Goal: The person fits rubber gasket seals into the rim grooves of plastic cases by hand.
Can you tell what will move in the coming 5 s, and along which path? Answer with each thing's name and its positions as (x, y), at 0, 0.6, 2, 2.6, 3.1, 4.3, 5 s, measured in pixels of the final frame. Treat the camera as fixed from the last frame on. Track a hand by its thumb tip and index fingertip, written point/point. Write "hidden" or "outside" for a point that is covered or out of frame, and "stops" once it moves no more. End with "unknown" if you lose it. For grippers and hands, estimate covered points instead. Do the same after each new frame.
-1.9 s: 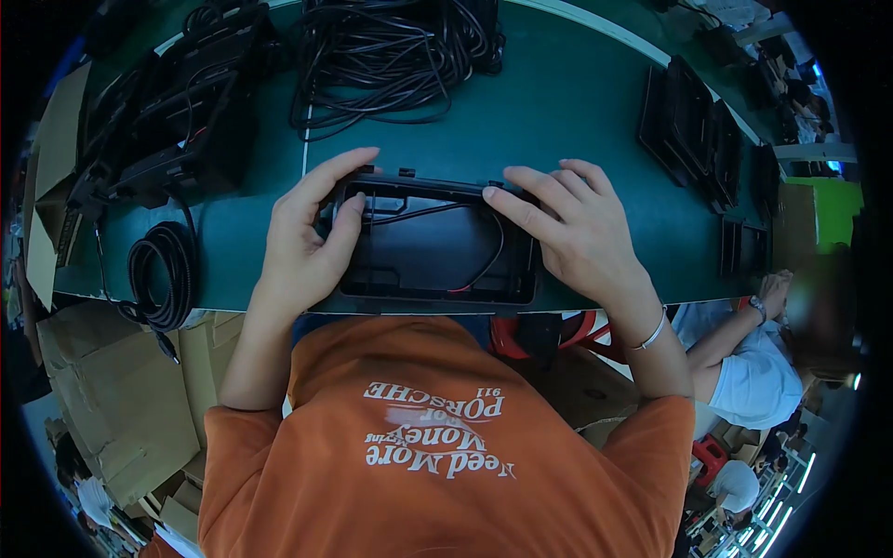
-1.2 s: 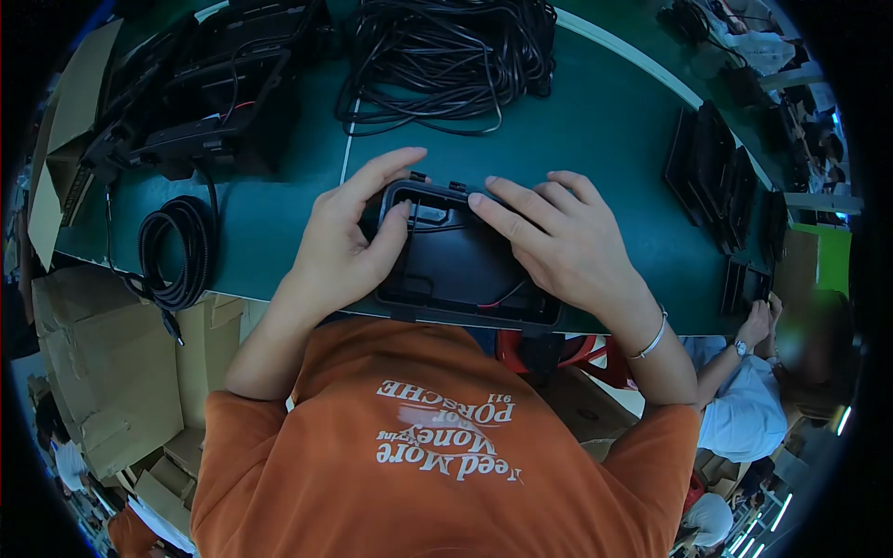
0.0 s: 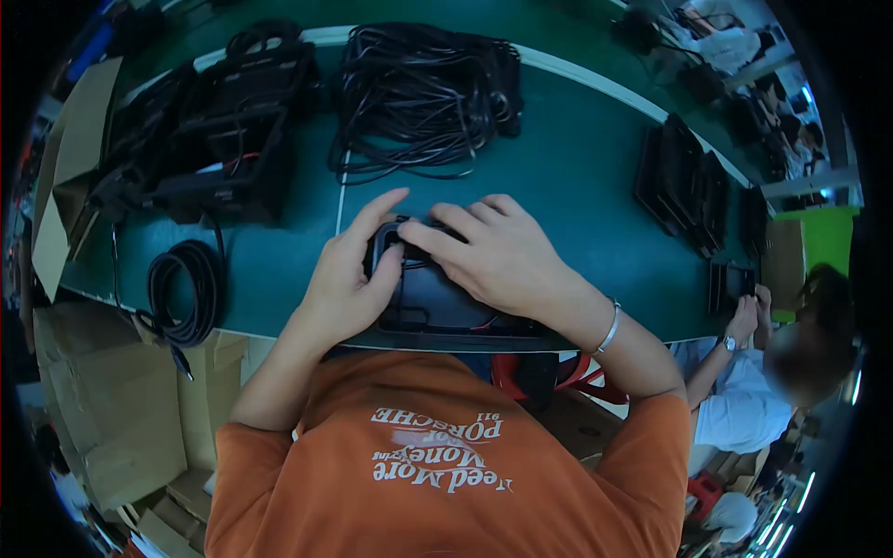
black plastic case with wire: (453, 283) (577, 106) hidden hidden hidden hidden hidden
black plastic case with wire: (677, 170) (688, 174) (478, 268) stops
black rubber gasket seal: hidden hidden hidden (405, 53) (373, 24) (494, 213) (492, 212)
left hand: (396, 251)/(403, 196) (509, 19)/(503, 15) (311, 137)/(321, 117) (347, 66)/(360, 46) (306, 51)/(320, 47) (420, 192)/(414, 196) (416, 188)/(416, 191)
right hand: (441, 260)/(411, 231) (672, 199)/(687, 182) (561, 227)/(557, 209) (438, 55)/(440, 55) (463, 15)/(448, 29) (569, 225)/(566, 232) (567, 226)/(565, 234)

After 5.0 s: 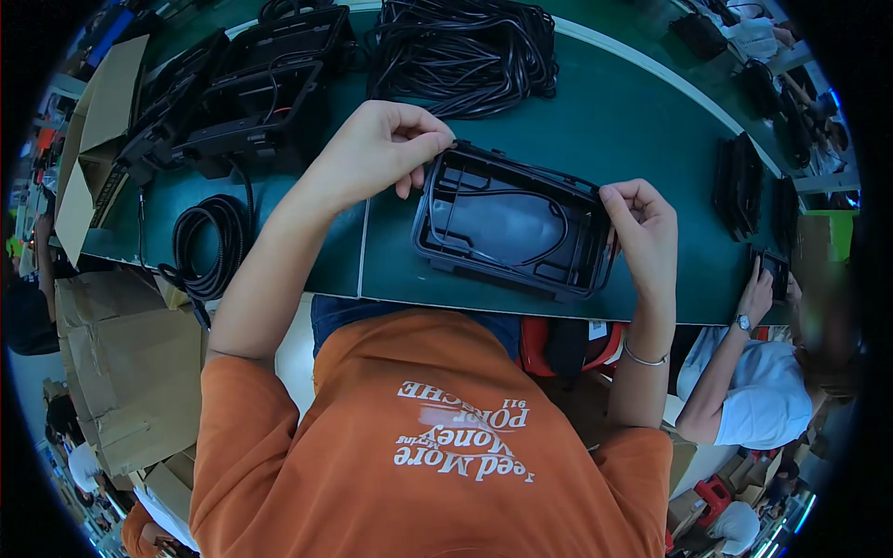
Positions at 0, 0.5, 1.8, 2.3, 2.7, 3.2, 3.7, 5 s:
black plastic case with wire: (515, 223) (515, 223) (500, 217) (491, 218) (493, 222) (492, 224) (493, 226) (507, 221)
black rubber gasket seal: (527, 167) (529, 168) (508, 168) (500, 163) (498, 166) (498, 168) (499, 170) (507, 179)
left hand: (450, 138)/(450, 143) (448, 137)/(451, 147) (391, 213)/(406, 199) (398, 190)/(418, 168) (421, 197)/(432, 168) (418, 198)/(437, 170) (421, 203)/(434, 176) (389, 219)/(425, 210)
right hand: (602, 187)/(601, 196) (605, 194)/(603, 197) (483, 207)/(486, 189) (479, 172)/(489, 165) (483, 157)/(494, 154) (479, 170)/(462, 149) (484, 173)/(453, 149) (443, 265)/(442, 246)

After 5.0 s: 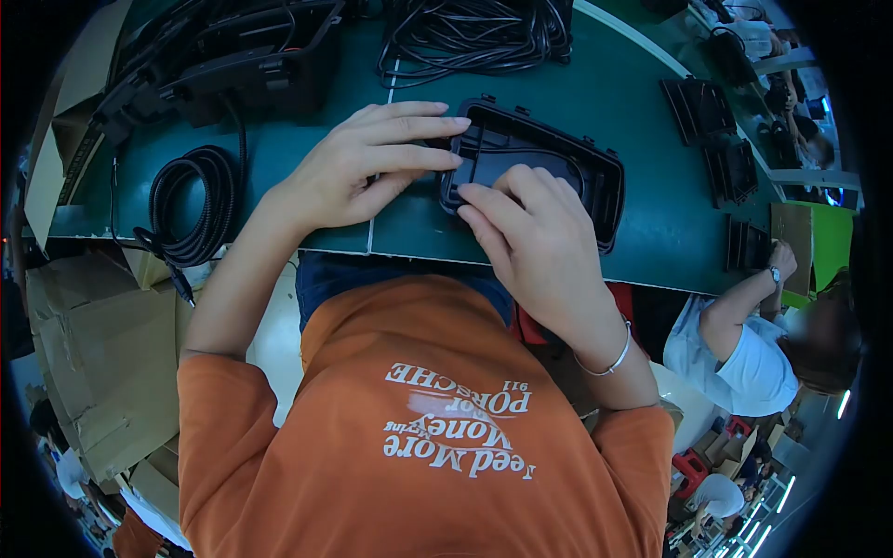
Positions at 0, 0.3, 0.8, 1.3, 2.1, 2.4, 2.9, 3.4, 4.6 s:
black rubber gasket seal: (544, 130) (544, 127) (546, 128) (550, 134) (553, 135) (550, 137) (546, 138) (539, 137) (526, 137)
left hand: (409, 166)/(453, 156) (414, 182)/(453, 175) (415, 216)/(459, 206) (453, 229)/(503, 216) (540, 260)/(582, 244) (545, 263)/(587, 244) (556, 264)/(587, 245) (563, 266)/(582, 247) (567, 273)/(585, 254)
right hand: (475, 214)/(474, 193) (486, 222)/(478, 198) (526, 243)/(507, 217) (559, 263)/(554, 237) (601, 267)/(591, 248) (600, 260)/(593, 239) (615, 224)/(604, 200) (616, 207)/(606, 179) (601, 182)/(569, 148)

